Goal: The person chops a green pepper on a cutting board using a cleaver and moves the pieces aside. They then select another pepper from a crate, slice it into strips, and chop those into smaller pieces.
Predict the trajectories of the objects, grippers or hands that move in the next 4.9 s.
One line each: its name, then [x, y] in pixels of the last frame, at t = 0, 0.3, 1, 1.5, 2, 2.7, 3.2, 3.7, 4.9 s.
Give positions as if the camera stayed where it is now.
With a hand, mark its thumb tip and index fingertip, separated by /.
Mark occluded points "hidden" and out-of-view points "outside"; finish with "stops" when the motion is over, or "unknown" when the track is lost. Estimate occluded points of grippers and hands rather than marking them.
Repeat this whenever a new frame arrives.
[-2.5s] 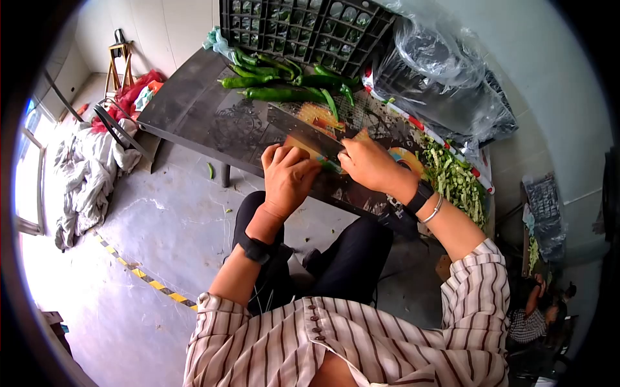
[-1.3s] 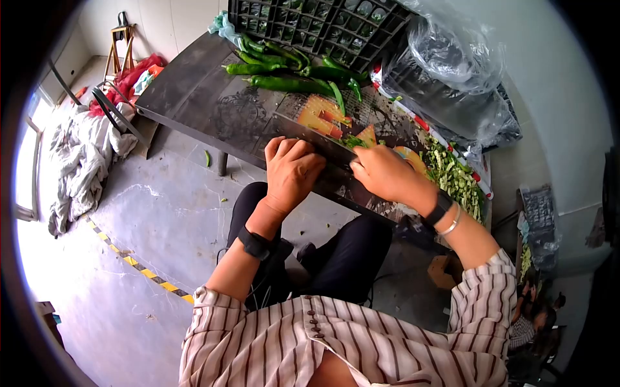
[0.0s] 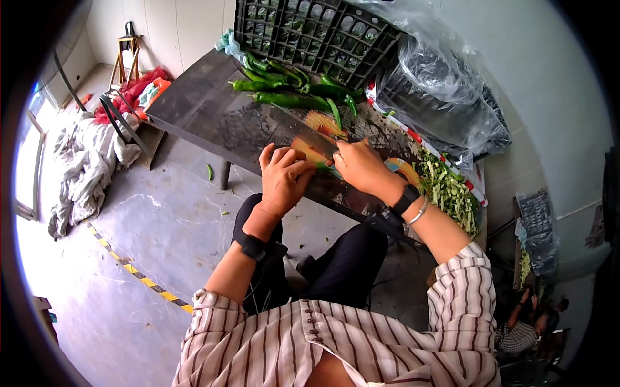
steel cleaver with red handle: [312, 139] [319, 140] [304, 139] [315, 151] [310, 137] [306, 137] [302, 146] [306, 138] [332, 133]
right hand: [336, 154]/[343, 156] [348, 156]/[355, 158] [329, 152]/[337, 152] [343, 163]/[354, 164] [337, 153]/[345, 155] [332, 152]/[340, 154] [330, 161]/[339, 161] [329, 153]/[338, 154] [355, 152]/[364, 152]

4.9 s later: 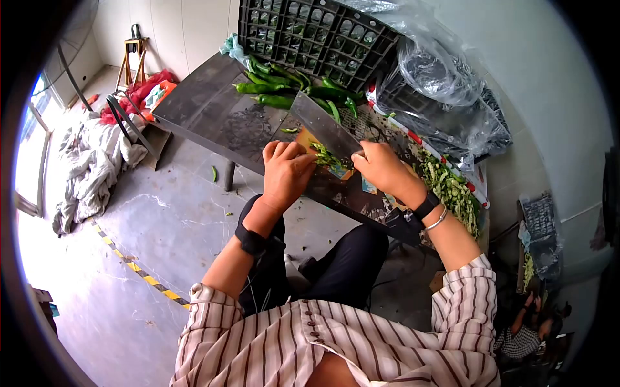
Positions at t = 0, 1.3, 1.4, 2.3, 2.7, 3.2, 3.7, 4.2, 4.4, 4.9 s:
steel cleaver with red handle: [331, 134] [308, 137] [298, 129] [387, 196] [351, 188] [358, 193] [397, 215] [502, 145] [465, 179] [371, 202]
cut green pepper pieces: [324, 158] hidden hidden [335, 156] [342, 152] [357, 160] [397, 185] [505, 81] hidden hidden
left hand: [313, 162]/[314, 155] [314, 162]/[315, 162] [314, 163]/[316, 162] [310, 160]/[308, 145] [327, 156]/[324, 151] [336, 151]/[342, 139] [303, 137]/[309, 123] [302, 136]/[305, 125] [303, 142]/[306, 130] [315, 151]/[324, 137]
right hand: [354, 153]/[363, 153] [334, 156]/[339, 156] [322, 148]/[329, 147] [388, 209]/[386, 214] [350, 201]/[351, 206] [363, 210]/[363, 216] [402, 232]/[400, 239] [506, 158]/[501, 169] [470, 198]/[469, 207] [375, 221]/[375, 226]

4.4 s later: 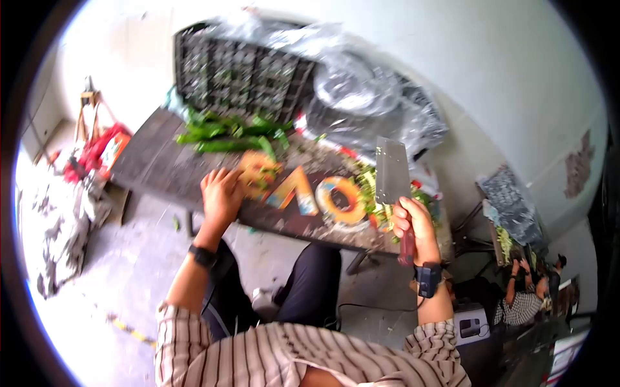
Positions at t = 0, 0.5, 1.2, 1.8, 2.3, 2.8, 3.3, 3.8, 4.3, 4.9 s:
steel cleaver with red handle: [393, 179] [311, 222] [284, 214] [358, 184] [291, 197] [264, 202] [372, 202] [338, 205] stops
left hand: [239, 180]/[240, 168] [253, 186]/[258, 172] [266, 181]/[271, 176] [218, 167]/[219, 158] [208, 161]/[207, 150] [208, 162]/[209, 152] [209, 162]/[210, 154] [209, 165]/[211, 156] stops
right hand: [403, 195]/[404, 204] [318, 238]/[320, 243] [290, 229]/[293, 235] [372, 201]/[375, 217] [308, 217]/[311, 226] [270, 217]/[275, 221] [370, 212]/[370, 216] [341, 222]/[341, 228] stops

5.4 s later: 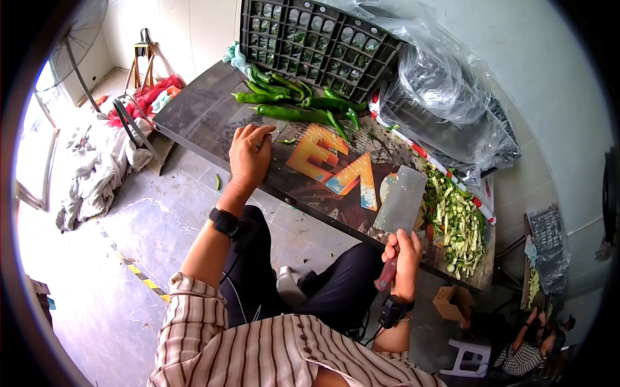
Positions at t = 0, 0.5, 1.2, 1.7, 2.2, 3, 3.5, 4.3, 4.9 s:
steel cleaver with red handle: [400, 206] [401, 206] [401, 206] [402, 206] [401, 208] [400, 208] [412, 197] [385, 173] [381, 164]
long green pepper: [293, 114] [293, 114] [300, 115] [309, 93] [334, 178] [334, 175] [353, 184] [350, 180] [349, 179]
left hand: [267, 134]/[272, 125] [267, 135]/[273, 127] [288, 118]/[299, 103] [300, 106]/[301, 85] [341, 187]/[340, 169] [319, 191]/[334, 176] [338, 195]/[353, 185] [341, 187]/[346, 177] [339, 186]/[346, 175]

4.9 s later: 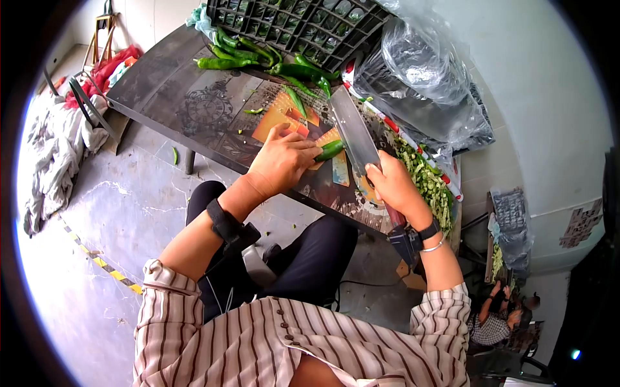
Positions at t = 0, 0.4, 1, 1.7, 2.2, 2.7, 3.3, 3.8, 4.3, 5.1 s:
steel cleaver with red handle: [357, 138] [360, 145] [350, 138] [405, 171] [374, 175] [356, 155] [352, 153] [338, 143] [322, 127] [302, 109]
long green pepper: [321, 153] [322, 154] [322, 156] [327, 163] [313, 154] [311, 152] stops
left hand: [311, 161]/[318, 149] [314, 161]/[318, 150] [313, 161]/[319, 151] [312, 164]/[323, 156] [308, 169]/[315, 156] [308, 167]/[313, 154] [307, 169]/[310, 158] stops
right hand: [368, 165]/[369, 166] [371, 172]/[373, 176] [360, 162]/[364, 166] [406, 199]/[405, 203] [378, 207]/[379, 210] [358, 193]/[361, 195] [355, 192]/[359, 193] [343, 180]/[350, 181] [333, 162]/[342, 163] [317, 136]/[325, 138]

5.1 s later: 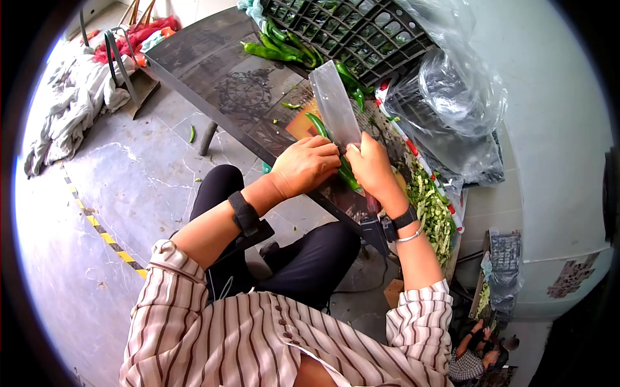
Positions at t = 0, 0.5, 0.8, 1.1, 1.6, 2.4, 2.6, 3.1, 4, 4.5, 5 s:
steel cleaver with red handle: [338, 114] [330, 113] [350, 147] [350, 142] [365, 187] [376, 212] [376, 211] [376, 209] [382, 200] [372, 190] [346, 145]
right hand: [348, 143]/[354, 146] [346, 140]/[348, 141] [368, 174]/[373, 180] [366, 171]/[371, 179] [377, 217]/[384, 219] [386, 239]/[384, 239] [387, 239]/[385, 238] [386, 238]/[388, 239] [396, 226]/[397, 225] [391, 217]/[395, 216] [368, 171]/[371, 171]

